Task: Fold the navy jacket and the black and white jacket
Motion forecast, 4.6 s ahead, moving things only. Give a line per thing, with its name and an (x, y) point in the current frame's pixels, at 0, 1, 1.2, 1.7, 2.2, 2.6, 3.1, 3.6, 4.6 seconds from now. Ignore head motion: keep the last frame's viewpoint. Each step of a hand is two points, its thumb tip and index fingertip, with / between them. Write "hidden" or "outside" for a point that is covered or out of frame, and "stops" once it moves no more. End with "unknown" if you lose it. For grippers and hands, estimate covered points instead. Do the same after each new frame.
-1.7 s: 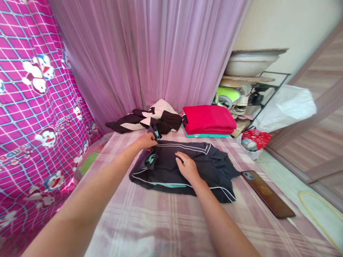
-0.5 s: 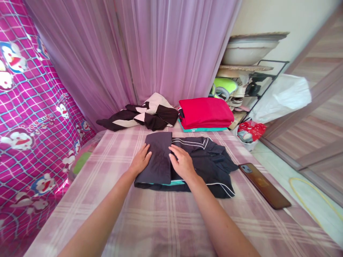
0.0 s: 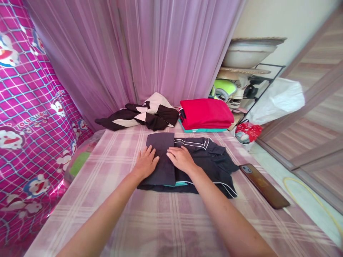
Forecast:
navy jacket with white piping: (182, 165) (186, 166) (186, 165) (182, 165) (183, 166) (161, 169) (154, 169) (158, 159) (174, 168)
left hand: (158, 157)/(156, 150) (168, 167)/(166, 155) (169, 166)/(165, 156) (149, 151)/(148, 146) (150, 153)/(148, 154) (126, 161)/(123, 163) (124, 171)/(118, 174) (121, 160)/(115, 162) (149, 172)/(136, 176)
right hand: (167, 153)/(164, 150) (150, 143)/(147, 139) (150, 144)/(147, 140) (176, 156)/(173, 148) (175, 172)/(172, 161) (195, 161)/(199, 151) (193, 150)/(191, 140) (186, 136)/(189, 126) (186, 143)/(184, 140)

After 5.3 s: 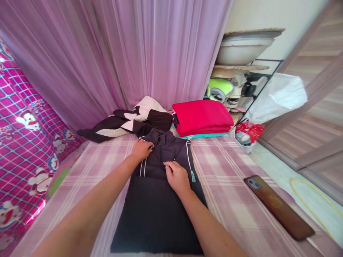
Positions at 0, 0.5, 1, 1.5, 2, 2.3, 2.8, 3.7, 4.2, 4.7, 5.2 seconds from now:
navy jacket with white piping: (161, 191) (163, 191) (163, 192) (162, 197) (163, 202) (161, 201) (167, 197) (165, 197) (165, 189) (166, 189) (164, 192)
left hand: (152, 150)/(153, 146) (147, 152)/(144, 143) (136, 190)/(136, 188) (128, 206)/(127, 207) (122, 233)/(118, 232) (128, 223)/(131, 203) (158, 232)/(154, 199) (133, 193)/(131, 191) (137, 191)/(137, 177) (163, 209)/(162, 188) (120, 224)/(132, 217)
right hand: (168, 167)/(162, 165) (163, 172)/(161, 170) (161, 171)/(157, 169) (154, 196)/(149, 183) (148, 159)/(144, 155) (133, 157)/(133, 151) (130, 157)/(130, 150) (196, 186)/(195, 188) (193, 181)/(194, 175) (185, 200)/(179, 184) (217, 227)/(194, 209)

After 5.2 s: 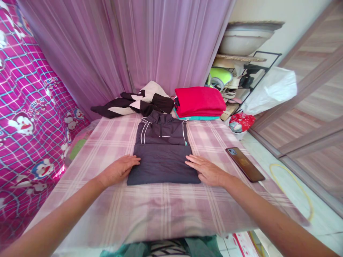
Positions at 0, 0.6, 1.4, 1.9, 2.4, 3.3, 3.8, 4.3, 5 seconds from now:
navy jacket with white piping: (163, 151) (164, 151) (165, 145) (162, 141) (162, 142) (163, 143) (165, 145) stops
left hand: (132, 167)/(140, 165) (130, 186)/(140, 165) (129, 131)/(130, 140) (144, 132)/(141, 125) (158, 134)/(157, 128) (147, 137)/(144, 132) (142, 146)/(141, 141) (154, 133)/(153, 129) (145, 138)/(145, 133)
right hand: (200, 174)/(185, 164) (198, 176)/(186, 166) (195, 134)/(193, 138) (182, 131)/(185, 124) (161, 132)/(162, 126) (176, 142)/(181, 136) (186, 143)/(188, 139) (165, 128)/(166, 124) (171, 141)/(174, 134)

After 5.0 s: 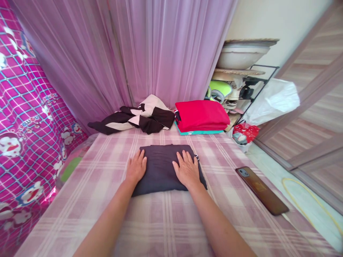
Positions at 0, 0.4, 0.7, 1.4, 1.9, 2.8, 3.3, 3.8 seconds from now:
navy jacket with white piping: (166, 168) (165, 168) (168, 168) (168, 166) (168, 166) (168, 163) (170, 161) (171, 162)
left hand: (145, 158)/(144, 151) (138, 168)/(138, 160) (135, 184)/(137, 178) (139, 190)/(140, 182) (139, 178)/(135, 182) (144, 170)/(141, 168) (140, 168)/(134, 159) (163, 157)/(161, 147)
right hand: (174, 162)/(177, 153) (190, 174)/(187, 166) (203, 189)/(197, 175) (206, 185)/(201, 176) (201, 177)/(201, 175) (198, 175)/(197, 174) (206, 174)/(206, 170) (164, 146)/(163, 138)

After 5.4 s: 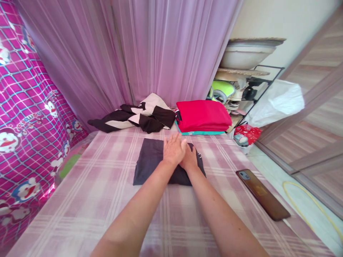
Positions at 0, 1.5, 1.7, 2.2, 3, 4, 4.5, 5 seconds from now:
left hand: (182, 142)/(179, 136) (159, 152)/(157, 144) (159, 151)/(157, 144) (163, 151)/(159, 147) (163, 154)/(162, 146) (161, 152)/(158, 147) (165, 153)/(166, 144) (157, 153)/(159, 141)

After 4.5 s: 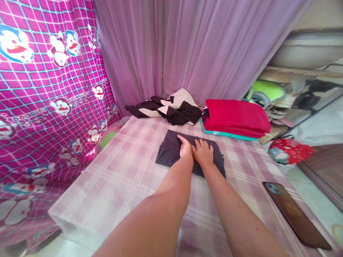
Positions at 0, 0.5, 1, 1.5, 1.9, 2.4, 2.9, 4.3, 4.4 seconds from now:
left hand: (186, 145)/(187, 137) (178, 143)/(182, 132) (178, 143)/(183, 131) (182, 143)/(182, 138) (182, 144)/(180, 140) (182, 142)/(180, 137) (181, 142)/(180, 137) (168, 149)/(167, 142) (166, 149)/(166, 143)
right hand: (194, 146)/(196, 140) (196, 147)/(196, 141) (196, 147)/(196, 141) (192, 144)/(196, 144) (195, 141)/(196, 139) (196, 139)/(197, 138) (193, 143)/(196, 137) (200, 154)/(201, 148) (203, 157)/(202, 151)

